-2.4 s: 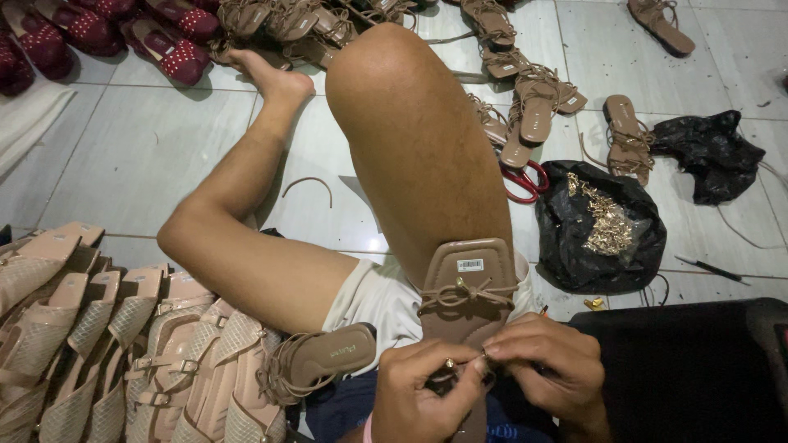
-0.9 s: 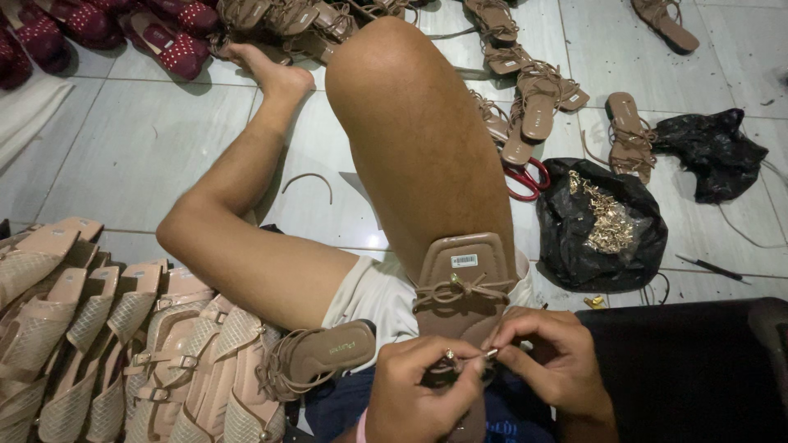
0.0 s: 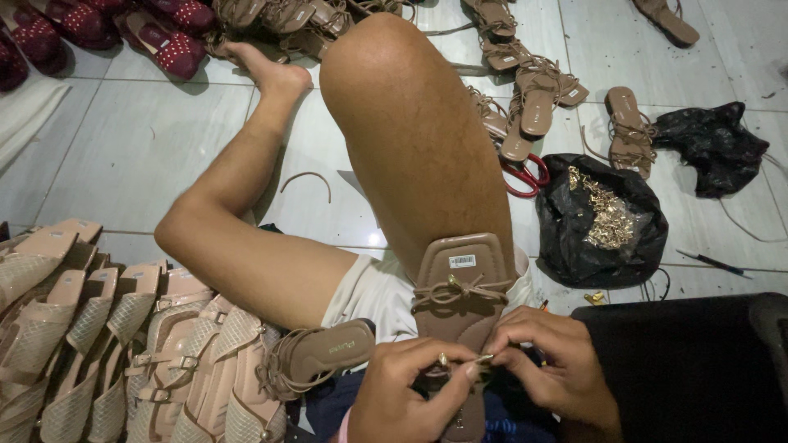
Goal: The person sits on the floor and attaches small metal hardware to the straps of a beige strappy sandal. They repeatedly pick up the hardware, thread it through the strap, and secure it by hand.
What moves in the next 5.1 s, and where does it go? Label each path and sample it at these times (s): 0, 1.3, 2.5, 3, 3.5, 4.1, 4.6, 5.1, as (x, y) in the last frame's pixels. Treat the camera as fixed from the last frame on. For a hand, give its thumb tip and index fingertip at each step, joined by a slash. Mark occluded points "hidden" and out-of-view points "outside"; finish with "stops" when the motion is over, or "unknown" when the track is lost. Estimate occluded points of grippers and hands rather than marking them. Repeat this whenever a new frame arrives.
gold metal strap tip: (485, 358) (482, 358) (482, 359) (487, 356) (485, 352) (484, 329) (480, 310) (469, 309)
left hand: (473, 373)/(471, 361) (465, 369)/(460, 357) (469, 368)/(463, 356) (471, 370)/(464, 355) (459, 377)/(456, 338) (431, 373)/(436, 328) (445, 370)/(431, 322) (438, 362)/(433, 351)
right hand: (490, 354)/(497, 346) (486, 355)/(493, 345) (489, 357)/(492, 340) (490, 356)/(491, 343) (490, 355)/(491, 340) (492, 357)/(499, 303) (488, 351)/(495, 329) (468, 347)/(476, 332)

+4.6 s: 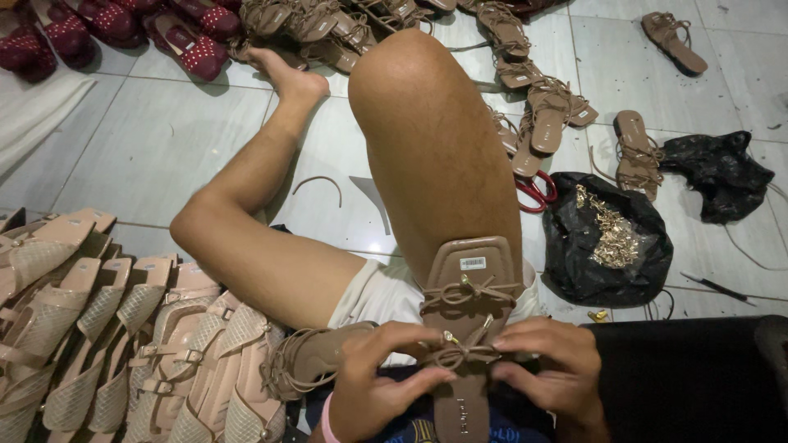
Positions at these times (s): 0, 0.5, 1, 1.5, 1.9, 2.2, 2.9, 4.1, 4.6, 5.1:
beige strappy sandal: (467, 343) (465, 341) (466, 343) (467, 341) (465, 339) (462, 337) (453, 332) (549, 336) (531, 335) (495, 335)
gold metal strap tip: (489, 321) (478, 319) (483, 327) (487, 322) (485, 322) (480, 324) (464, 324) (574, 347) (553, 344) (512, 342)
left hand: (452, 379)/(440, 330) (445, 370)/(441, 359) (444, 376)/(428, 328) (456, 368)/(437, 303) (452, 362)/(446, 296) (440, 366)/(431, 303) (445, 299)/(435, 272) (417, 208)/(419, 194) (424, 211)/(423, 211) (418, 180)/(414, 173)
right hand: (494, 362)/(502, 340) (474, 357)/(483, 342) (474, 362)/(493, 339) (481, 354)/(495, 332) (492, 338)/(498, 331) (499, 342)/(503, 334) (519, 217)/(524, 212) (581, 296)/(620, 263) (574, 298)/(598, 252) (576, 310)/(556, 249)

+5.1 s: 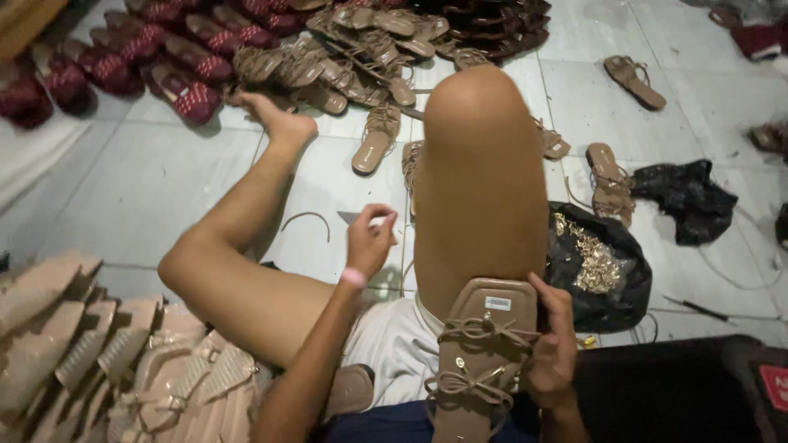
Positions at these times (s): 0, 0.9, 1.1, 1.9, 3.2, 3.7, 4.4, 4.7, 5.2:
beige strappy sandal: (480, 365) (469, 362) (464, 367) (472, 372) (468, 375) stops
gold metal strap tip: (497, 372) (469, 369) (472, 367) hidden (475, 371) (479, 372) hidden hidden hidden
left hand: (401, 215)/(398, 210) (484, 315)/(474, 281) (479, 334)/(461, 286) (484, 353)/(481, 322) (479, 348)/(470, 330) (484, 352)/(476, 336) (488, 366)/(484, 347) (490, 367)/(486, 349) (484, 364)/(486, 348)
right hand: (554, 336)/(534, 278) (500, 317)/(507, 307) (501, 311)/(506, 304) (502, 326)/(500, 318) (574, 249)/(595, 242) (570, 239)/(575, 231) (518, 353)/(525, 339) (503, 350)/(505, 335) (504, 352)/(505, 340)

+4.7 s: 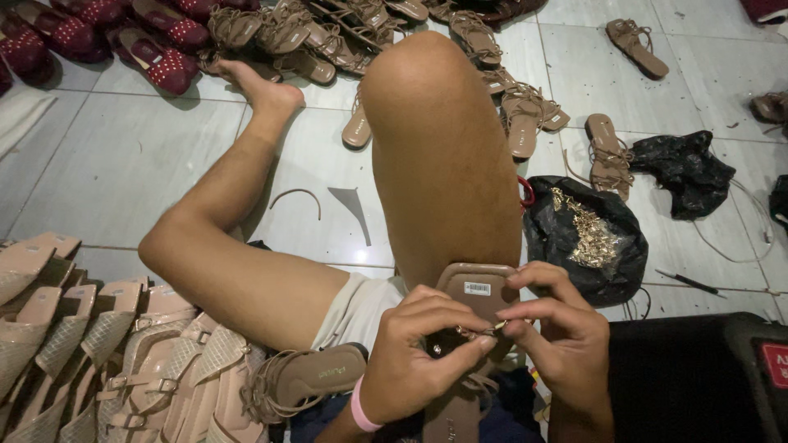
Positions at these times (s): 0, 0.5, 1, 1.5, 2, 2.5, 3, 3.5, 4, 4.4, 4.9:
left hand: (486, 346)/(482, 329) (480, 344)/(482, 328) (482, 337)/(481, 322) (486, 335)/(484, 325) (486, 339)/(480, 326) (483, 332)/(476, 320) (481, 335)/(472, 315) (481, 333)/(474, 320) (478, 340)/(474, 321) stops

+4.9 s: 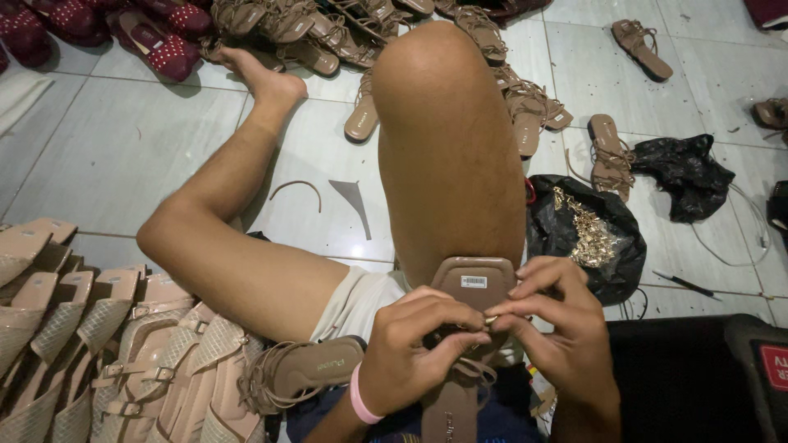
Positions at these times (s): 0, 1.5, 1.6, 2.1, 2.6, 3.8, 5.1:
gold metal strap tip: (490, 319) (494, 303) (496, 301) (498, 299) (491, 303) (479, 297) (478, 292)
left hand: (483, 339)/(474, 322) (463, 325)/(462, 299) (464, 324)/(461, 299) (473, 331)/(471, 296) (481, 330)/(479, 312) (465, 321)/(467, 290) (471, 317)/(469, 295)
right hand: (490, 323)/(496, 304) (498, 300)/(496, 295) (500, 299)/(497, 292) (502, 298)/(499, 291) (498, 298)/(494, 295) (487, 314)/(482, 288) (487, 294)/(479, 284)

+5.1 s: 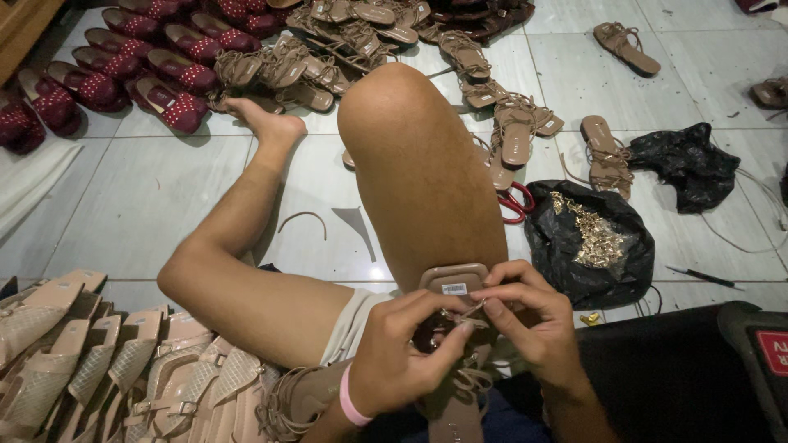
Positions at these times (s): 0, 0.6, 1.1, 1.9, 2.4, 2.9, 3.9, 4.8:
left hand: (467, 330)/(463, 308) (461, 326)/(462, 317) (467, 327)/(464, 322) (463, 327)/(462, 321) (462, 351)/(455, 301) (433, 340)/(439, 304) (446, 347)/(448, 304) (469, 329)/(462, 305)
right hand: (487, 306)/(477, 297) (481, 316)/(475, 303) (480, 323)/(477, 311) (480, 320)/(480, 308) (482, 313)/(476, 301) (483, 306)/(480, 296) (488, 311)/(481, 293) (480, 313)/(477, 300)

